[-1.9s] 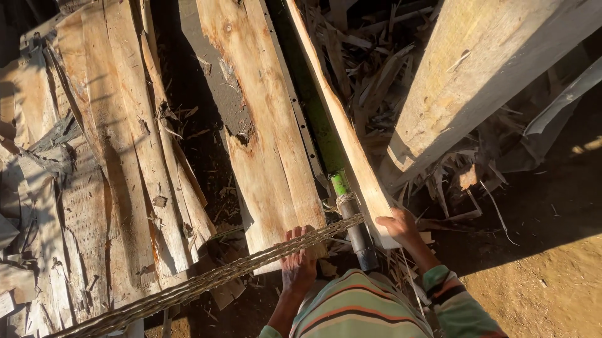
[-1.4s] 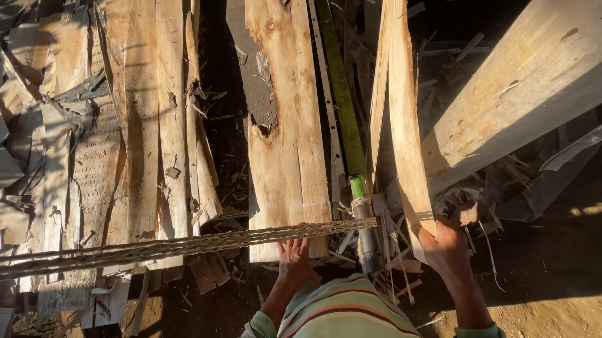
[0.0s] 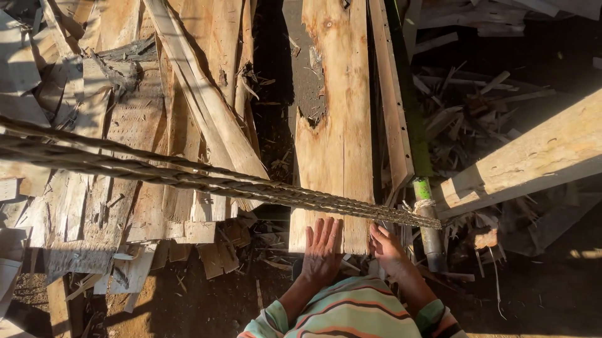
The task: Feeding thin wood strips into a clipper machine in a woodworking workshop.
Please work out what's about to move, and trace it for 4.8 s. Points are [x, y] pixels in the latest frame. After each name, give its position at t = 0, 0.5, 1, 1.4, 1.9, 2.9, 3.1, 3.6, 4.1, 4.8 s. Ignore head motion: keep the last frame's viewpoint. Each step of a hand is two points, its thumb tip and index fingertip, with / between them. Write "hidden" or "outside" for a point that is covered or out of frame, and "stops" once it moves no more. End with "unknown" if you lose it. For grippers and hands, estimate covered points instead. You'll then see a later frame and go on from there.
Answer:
wide veneer sheet with knot and ragged edge: [337, 131] [336, 120] [339, 135] [333, 146] [340, 157] [344, 162] [339, 157] [257, 150] [260, 175] [260, 180]
left hand: [341, 250]/[335, 219] [332, 203]/[329, 188] [301, 193]/[321, 192] [301, 203]/[302, 203] [319, 221]/[316, 210] [319, 204]/[319, 200] [308, 193]/[307, 186] [234, 204]/[233, 201] [197, 223]/[211, 223] [202, 247]/[202, 244]
right hand: [373, 226]/[367, 224] [350, 220]/[357, 209] [310, 246]/[320, 217] [374, 249]/[391, 232] [393, 256]/[391, 254] [390, 260]/[389, 261] [379, 258]/[376, 256] [314, 257]/[310, 252] [307, 173]/[313, 166] [302, 177]/[303, 176]

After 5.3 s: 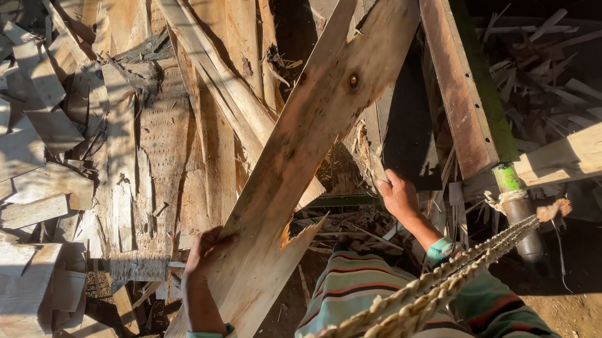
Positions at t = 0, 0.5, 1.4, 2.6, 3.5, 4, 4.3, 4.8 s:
wide veneer sheet with knot and ragged edge: [287, 160] [258, 155] [268, 178] [290, 197] [309, 188] [307, 194] [304, 195] [309, 200]
green clipper blade lever with handle: [480, 113] [480, 113] [491, 112] [499, 122] [499, 122] [520, 141] [500, 143] [541, 160]
small bark scrap: [376, 167] [408, 183] hidden hidden hidden hidden hidden hidden
left hand: [237, 238]/[236, 233] [187, 223]/[178, 208] [334, 164]/[343, 165] [253, 218]/[263, 226] [307, 194]/[310, 194] [310, 195]/[311, 196] [308, 199]/[312, 201] [303, 214]/[306, 211]
right hand: [379, 182]/[384, 176] [410, 193]/[418, 180] [513, 240]/[503, 218] [379, 199]/[377, 204] [439, 244]/[424, 245] [520, 243]/[525, 217] [503, 234]/[515, 213] [525, 243]/[529, 234]

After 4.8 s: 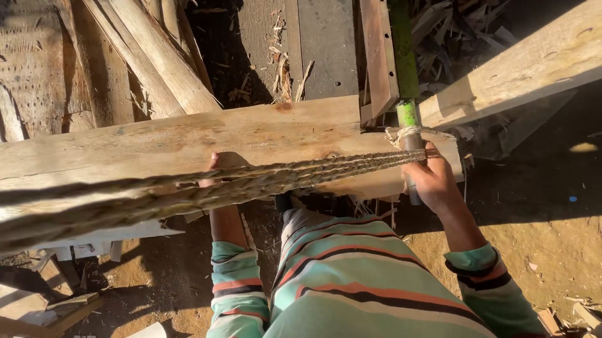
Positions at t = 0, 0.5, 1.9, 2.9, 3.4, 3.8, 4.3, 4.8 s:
wide veneer sheet with knot and ragged edge: [221, 146] [190, 181] [248, 12] [257, 8] [262, 14] [286, 41] [292, 38] [284, 31]
green clipper blade lever with handle: [393, 66] [366, 20] [366, 20] [366, 20] [366, 20] [366, 20] [370, 41] [352, 13]
left hand: [213, 159]/[218, 158] [174, 193]/[172, 181] outside [286, 153]/[289, 140] [311, 121]/[282, 94] [312, 155]/[314, 154] [321, 140]/[321, 134] [305, 124]/[312, 119]
right hand: [402, 165]/[408, 158] [374, 174]/[373, 169] [360, 208]/[360, 204] [295, 206]/[307, 160] [352, 204]/[346, 168] [360, 203]/[357, 181] [414, 165]/[402, 154] [392, 172]/[396, 147]

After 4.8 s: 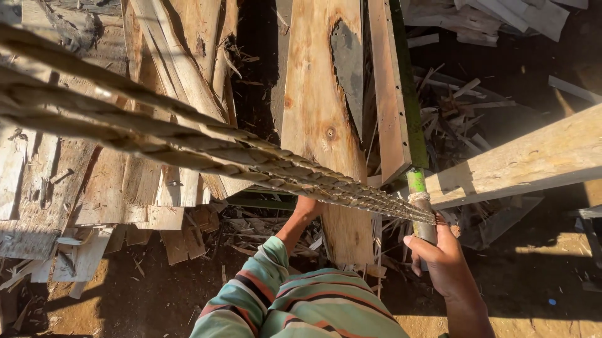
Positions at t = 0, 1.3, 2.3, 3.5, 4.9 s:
wide veneer sheet with knot and ragged edge: [318, 103] [328, 94] [328, 94] [316, 115] [327, 104]
green clipper blade lever with handle: [400, 113] [387, 123] [380, 134] [398, 124] [398, 124]
left hand: [321, 181]/[328, 177] [330, 154]/[323, 136] [330, 152]/[319, 128] [266, 182]/[294, 165] [298, 228]/[296, 218]
right hand: [409, 238]/[412, 215] [404, 237]/[409, 227] [380, 245]/[387, 245] [375, 260]/[369, 246] [329, 246]/[322, 230]

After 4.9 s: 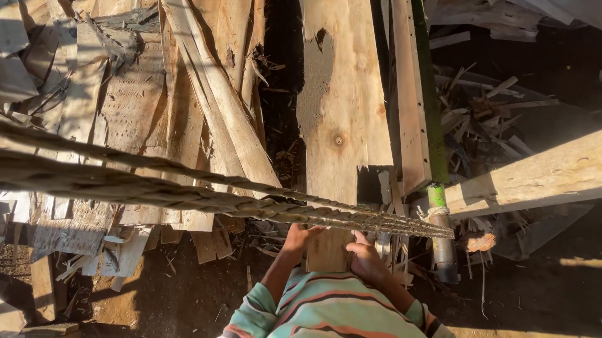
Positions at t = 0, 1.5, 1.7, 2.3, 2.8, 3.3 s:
green clipper blade lever with handle: [423, 122] [411, 123] [405, 126] [400, 125] [411, 132] [408, 140]
left hand: [317, 228]/[315, 219] [323, 219]/[323, 186] [327, 219]/[322, 190] [328, 222]/[322, 195] [328, 220]/[320, 193] [326, 211]/[319, 192]
right hand: [348, 247]/[341, 231] [420, 247]/[424, 224] [414, 246]/[418, 225] [413, 243]/[417, 219] [413, 247]/[423, 229] [408, 245]/[417, 239]

